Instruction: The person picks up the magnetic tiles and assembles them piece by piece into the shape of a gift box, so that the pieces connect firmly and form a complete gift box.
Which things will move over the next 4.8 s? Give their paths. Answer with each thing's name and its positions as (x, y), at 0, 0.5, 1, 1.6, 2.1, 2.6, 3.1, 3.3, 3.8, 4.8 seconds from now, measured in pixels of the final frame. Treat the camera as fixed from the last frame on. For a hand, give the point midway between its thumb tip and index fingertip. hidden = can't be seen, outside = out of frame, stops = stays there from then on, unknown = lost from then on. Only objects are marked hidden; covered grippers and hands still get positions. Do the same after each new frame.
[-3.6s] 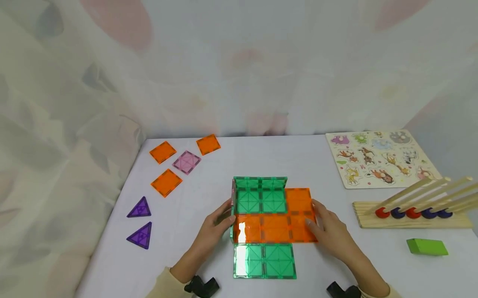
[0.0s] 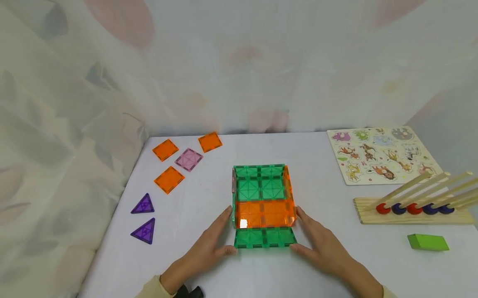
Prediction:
orange square tile: (170, 180) (170, 180) (170, 180) (170, 180) (173, 178) (190, 174) (231, 173) (249, 171) (275, 171) (275, 176)
left hand: (229, 230) (232, 216) (232, 213) (210, 195) (166, 181) (186, 176) (227, 176) (246, 174) (271, 174) (273, 181)
right hand: (288, 228) (287, 213) (286, 211) (286, 212) (287, 215) stops

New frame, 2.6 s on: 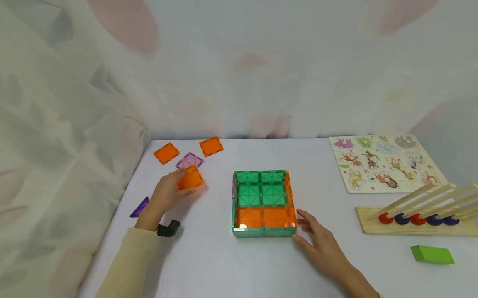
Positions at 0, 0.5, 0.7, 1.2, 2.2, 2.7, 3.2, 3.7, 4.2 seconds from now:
orange square tile: (190, 178) (231, 178) (249, 177) (275, 177) (276, 182) stops
left hand: (186, 180) (228, 181) (247, 180) (271, 180) (274, 187) (273, 178) (195, 151) (184, 171) (184, 173)

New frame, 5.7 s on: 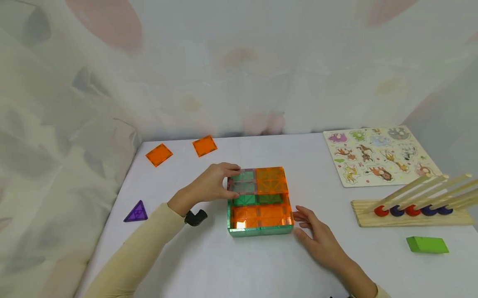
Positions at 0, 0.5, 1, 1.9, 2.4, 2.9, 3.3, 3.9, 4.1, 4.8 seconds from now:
orange square tile: (205, 146) (205, 146) (205, 146) (205, 146) (205, 146) (207, 150) (228, 162) (275, 210) stops
left hand: (235, 185) (235, 185) (235, 185) (201, 157) (194, 146) (198, 152) (217, 166) (263, 211) (267, 212) (267, 215)

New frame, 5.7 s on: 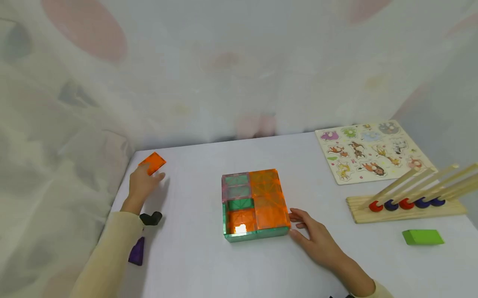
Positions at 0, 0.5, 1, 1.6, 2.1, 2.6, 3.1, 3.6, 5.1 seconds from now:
orange square tile: (152, 163) (152, 163) (165, 163) (193, 173) (232, 210) (240, 216) stops
left hand: (151, 169) (143, 168) (156, 168) (182, 180) (222, 216) (231, 222) (231, 223) (233, 222) (214, 181)

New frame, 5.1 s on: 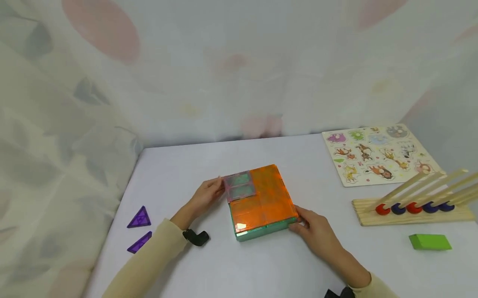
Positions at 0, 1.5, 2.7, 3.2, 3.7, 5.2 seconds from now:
green and orange magnetic tile box: (260, 203) (264, 192) stops
orange square tile: (266, 178) (248, 174) stops
pink square tile: (239, 185) (248, 200) stops
orange square tile: (278, 205) (275, 172) stops
orange square tile: (247, 214) (279, 197) stops
purple triangle tile: (140, 219) (140, 219) (140, 223) (184, 228) (246, 279) (277, 179)
left hand: (221, 179) (225, 220) (135, 227) (173, 230) (219, 263) (131, 248)
right hand: (285, 216) (285, 181) (288, 183) (269, 208) (242, 280) (278, 179)

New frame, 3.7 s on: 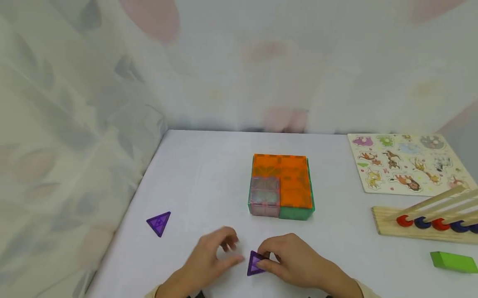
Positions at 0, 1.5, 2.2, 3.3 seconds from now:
purple triangle tile: (256, 263) (296, 175) stops
purple triangle tile: (159, 223) (163, 223) (164, 225) (265, 173)
left hand: (232, 246) (153, 221) (156, 224) (252, 172)
right hand: (252, 264) (296, 175) (313, 171) (321, 197)

